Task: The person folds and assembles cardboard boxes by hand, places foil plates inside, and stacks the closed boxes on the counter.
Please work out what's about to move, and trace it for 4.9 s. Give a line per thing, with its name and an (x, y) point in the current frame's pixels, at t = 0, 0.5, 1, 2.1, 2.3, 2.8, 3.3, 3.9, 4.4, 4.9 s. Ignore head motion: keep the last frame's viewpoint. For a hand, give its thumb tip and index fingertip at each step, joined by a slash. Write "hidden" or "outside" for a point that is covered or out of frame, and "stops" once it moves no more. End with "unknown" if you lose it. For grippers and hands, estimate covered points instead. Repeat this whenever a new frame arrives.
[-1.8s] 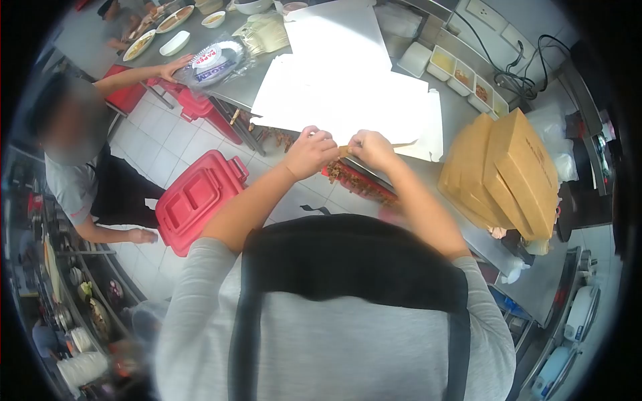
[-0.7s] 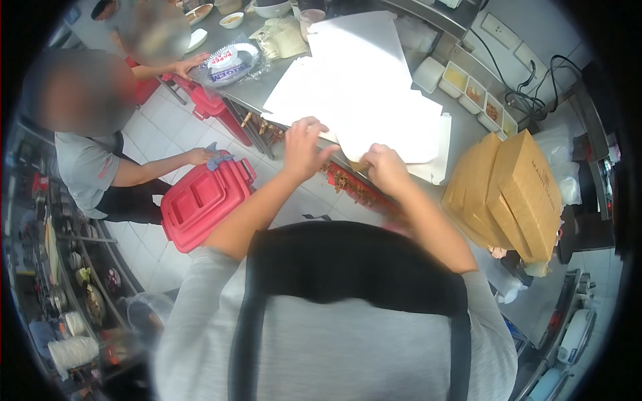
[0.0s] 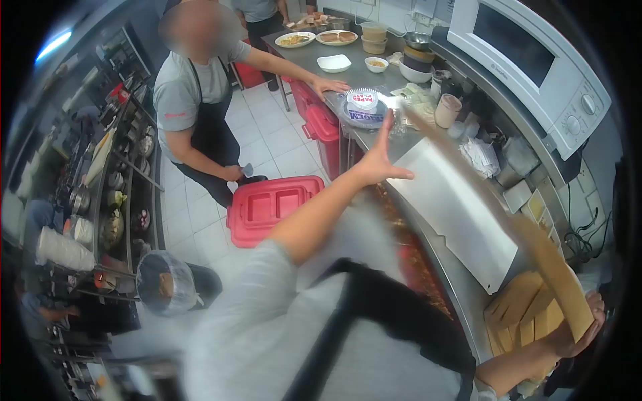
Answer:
brown cardboard box with white interior: (497, 206) (449, 188) (447, 188) (431, 169) (431, 166) (438, 184) (449, 210) (460, 214) (446, 208) (439, 197)
left hand: (411, 175)/(390, 113) (381, 186)/(386, 185) (389, 208)/(396, 210) (391, 211)/(389, 208) (396, 211)/(394, 209) (383, 188)/(394, 182) (416, 237)/(431, 230) (451, 275)/(454, 271) (448, 268)/(446, 263) (457, 259)/(456, 259)
right hand: (589, 321)/(590, 311) (541, 264)/(536, 252) (434, 254)/(433, 238) (403, 216)/(400, 209) (407, 212)/(403, 201) (459, 242)/(457, 244) (477, 307)/(479, 285) (453, 289)/(461, 289) (459, 278)/(462, 281) (468, 270)/(472, 273)

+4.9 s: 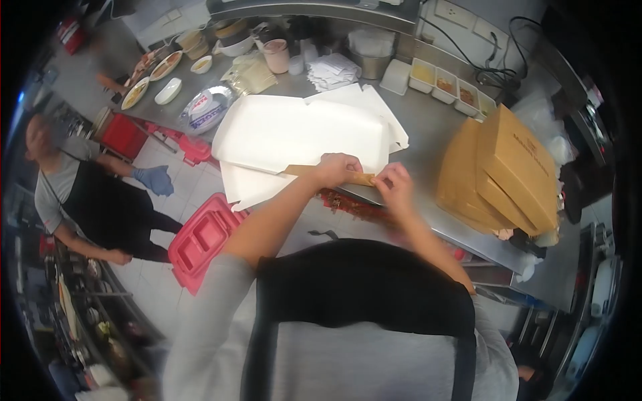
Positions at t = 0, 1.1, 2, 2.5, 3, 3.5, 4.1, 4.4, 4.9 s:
brown cardboard box with white interior: (303, 135) (338, 122) (333, 121) (333, 121) (333, 121) (333, 121) (335, 109) (350, 88) (345, 139)
silver foil plate: hidden hidden (202, 105) (204, 106) (201, 104) (204, 105) (190, 64) (172, 72) (294, 114)
plastic-wrapped pack of foil plates: (207, 110) (207, 110) (202, 107) (201, 107) (199, 106) (196, 107) (191, 102) stops
flat white cardboard box blank: (259, 183) (261, 160) (284, 167) stops
left hand: (357, 177)/(357, 177) (280, 170)/(271, 150) (210, 125)/(211, 121) (214, 127)/(215, 122) (209, 120)/(210, 120) (215, 130)/(212, 126) (165, 81)/(166, 70) (146, 89)/(143, 79) (291, 156)/(301, 143)
right hand: (374, 180)/(381, 179) (405, 169)/(410, 157) (369, 185)/(370, 178) (368, 181)/(370, 175) (367, 183)/(368, 176) (366, 184)/(370, 177) (382, 109)/(382, 108) (401, 54)/(398, 56) (391, 167)/(390, 156)

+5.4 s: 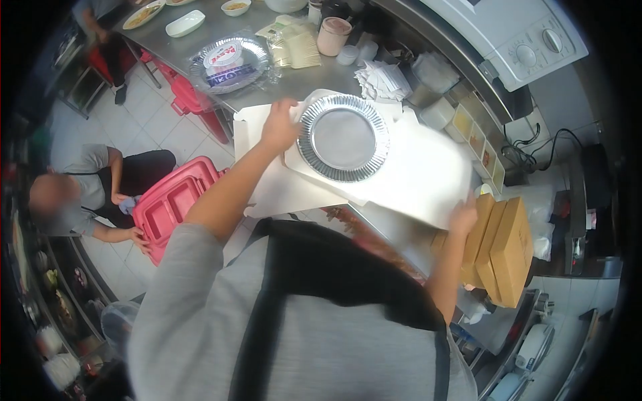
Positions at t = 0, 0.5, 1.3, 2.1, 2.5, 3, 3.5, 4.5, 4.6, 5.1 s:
brown cardboard box with white interior: (381, 160) (353, 149) (393, 161) (396, 165) (378, 161) (359, 155) (359, 158) (379, 132) (381, 129) (384, 121)
silver foil plate: (343, 137) (308, 142) (364, 172) (370, 178) (362, 195) (342, 181) (344, 176) (365, 160) (370, 155) (374, 141)
flat white cardboard box blank: (286, 180) (282, 197) (303, 132) (339, 109) stops
left hand: (296, 123)/(295, 104) (254, 134)/(255, 120) (285, 160)/(295, 143) (380, 117)/(377, 121) (346, 107)/(347, 114) (329, 109)/(322, 106) (335, 114)/(327, 115) (330, 152)/(349, 112) (333, 142)/(349, 105) (356, 81)/(353, 71)
right hand: (460, 201)/(473, 190) (439, 193)/(436, 180) (415, 194)/(419, 189) (424, 196)/(426, 190) (411, 178)/(410, 169) (401, 161)/(405, 155) (395, 161)/(400, 156) (401, 174)/(422, 152) (414, 162)/(432, 145) (417, 125)/(443, 119)

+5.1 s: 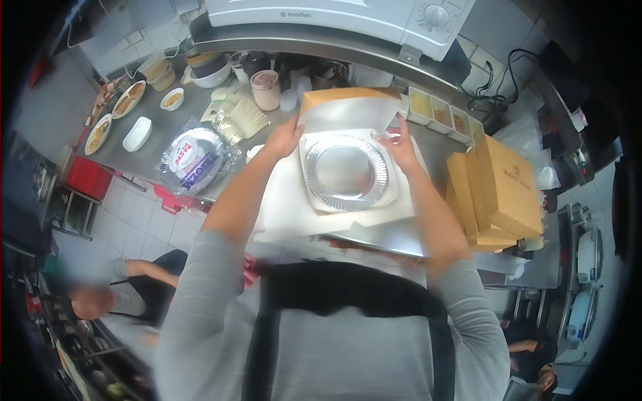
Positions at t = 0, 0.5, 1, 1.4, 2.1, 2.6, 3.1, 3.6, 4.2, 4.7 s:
brown cardboard box with white interior: (348, 145) (351, 152) (347, 181) (354, 172) (355, 170) (363, 163) (363, 167) (357, 171) (360, 169) (367, 165)
left hand: (303, 127)/(297, 117) (303, 135)/(299, 132) (310, 200)/(311, 162) (317, 214)/(313, 171) (320, 205)/(316, 174) (341, 202)/(334, 175) (353, 205)/(349, 179) (344, 214)/(347, 180) (335, 169)/(319, 143) (341, 157)/(327, 139)
right hand: (376, 138)/(398, 116) (377, 132)/(379, 131) (376, 179)/(376, 156) (378, 210)/(393, 164) (378, 216)/(400, 172) (388, 208)/(401, 199) (389, 207)/(396, 204) (377, 201)/(386, 178) (384, 179)/(398, 160) (393, 153)/(397, 152)

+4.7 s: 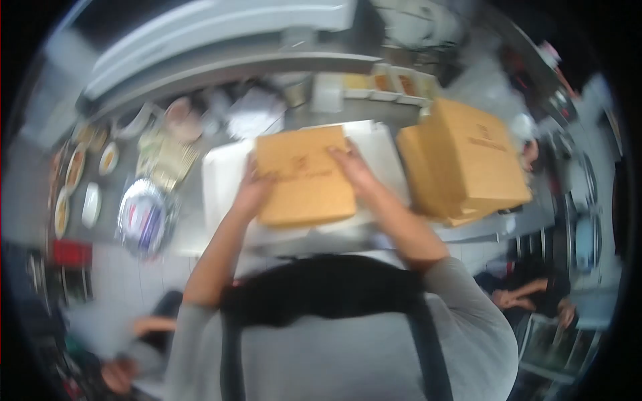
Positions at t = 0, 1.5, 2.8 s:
brown cardboard box with white interior: (303, 174) (490, 211) (553, 195)
left hand: (271, 176)/(255, 156) (414, 316)/(385, 227) (537, 273)/(544, 265)
right hand: (329, 150)/(337, 143) (518, 233)/(521, 206) (505, 299)/(506, 287)

